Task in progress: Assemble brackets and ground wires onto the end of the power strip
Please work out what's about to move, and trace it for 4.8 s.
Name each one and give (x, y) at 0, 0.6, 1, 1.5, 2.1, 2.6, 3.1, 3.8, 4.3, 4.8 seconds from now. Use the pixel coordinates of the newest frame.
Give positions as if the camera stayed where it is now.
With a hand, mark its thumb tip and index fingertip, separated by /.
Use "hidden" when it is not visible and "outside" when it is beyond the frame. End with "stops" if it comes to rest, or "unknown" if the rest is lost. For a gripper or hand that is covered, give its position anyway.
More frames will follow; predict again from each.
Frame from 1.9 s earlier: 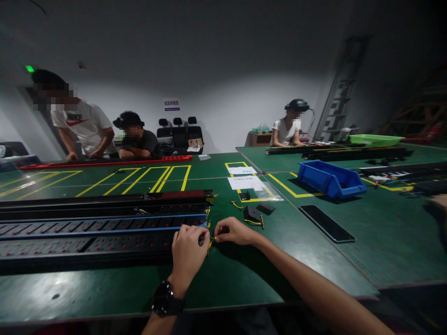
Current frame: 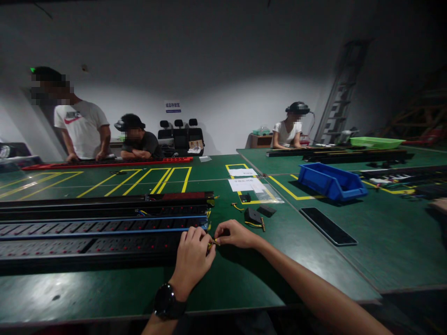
small black end bracket: (246, 198) (246, 198) (246, 198) (246, 198) (246, 198) (246, 197) (247, 201) (253, 203) (252, 205) (260, 190)
right hand: (215, 243)/(216, 241) (216, 243)/(215, 241) (216, 243)/(215, 240) (217, 243)/(215, 240) (247, 200)/(245, 197) (245, 201)/(245, 196) (244, 201)/(244, 202) (250, 200)/(253, 204) (252, 204)/(255, 206) (261, 187)/(261, 193)

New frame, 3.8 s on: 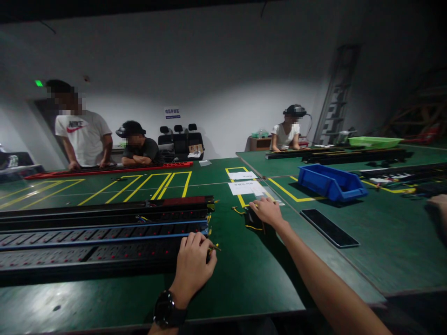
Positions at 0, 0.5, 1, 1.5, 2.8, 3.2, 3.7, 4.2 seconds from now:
small black end bracket: (253, 207) (252, 209) (259, 193) (242, 210) (225, 236) (224, 241) (226, 248) (224, 251)
right hand: (251, 204)/(254, 207) (252, 207)/(256, 210) (261, 191)/(261, 196) (241, 203)/(239, 207) (229, 237)/(226, 232) (228, 245)/(227, 238) (232, 251)/(230, 244) (230, 249)/(228, 243)

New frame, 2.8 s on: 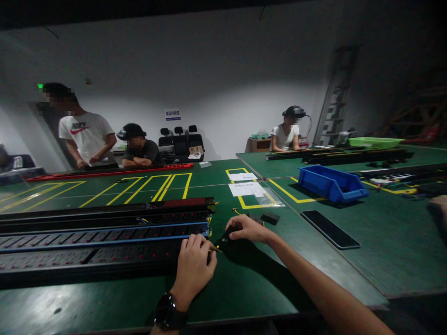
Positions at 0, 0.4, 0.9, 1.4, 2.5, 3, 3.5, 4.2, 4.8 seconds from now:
small black end bracket: (226, 237) (225, 242) (227, 249) (226, 252) (221, 251) (219, 251) (218, 251) stops
right hand: (230, 239)/(227, 233) (229, 246)/(228, 239) (233, 252)/(231, 245) (231, 251)/(229, 244) (225, 252)/(223, 246) (225, 254)/(222, 249) (223, 253)/(220, 247) (217, 249)/(215, 244) (220, 247)/(219, 245)

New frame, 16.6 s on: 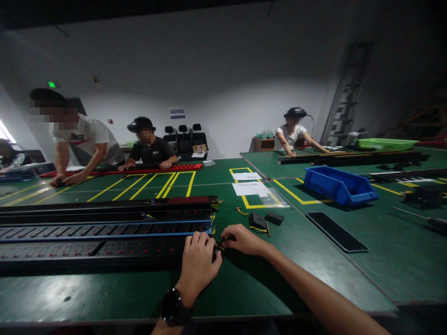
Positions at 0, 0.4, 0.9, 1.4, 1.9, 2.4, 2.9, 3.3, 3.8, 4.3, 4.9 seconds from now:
right hand: (224, 245)/(222, 243) (224, 245)/(222, 244) (224, 245)/(222, 244) (224, 245)/(222, 244) (224, 245)/(222, 243) (224, 245)/(222, 244) (224, 245)/(223, 244) (225, 245)/(223, 243) (241, 215)/(238, 214) (265, 224)/(264, 225) (265, 231)/(262, 231)

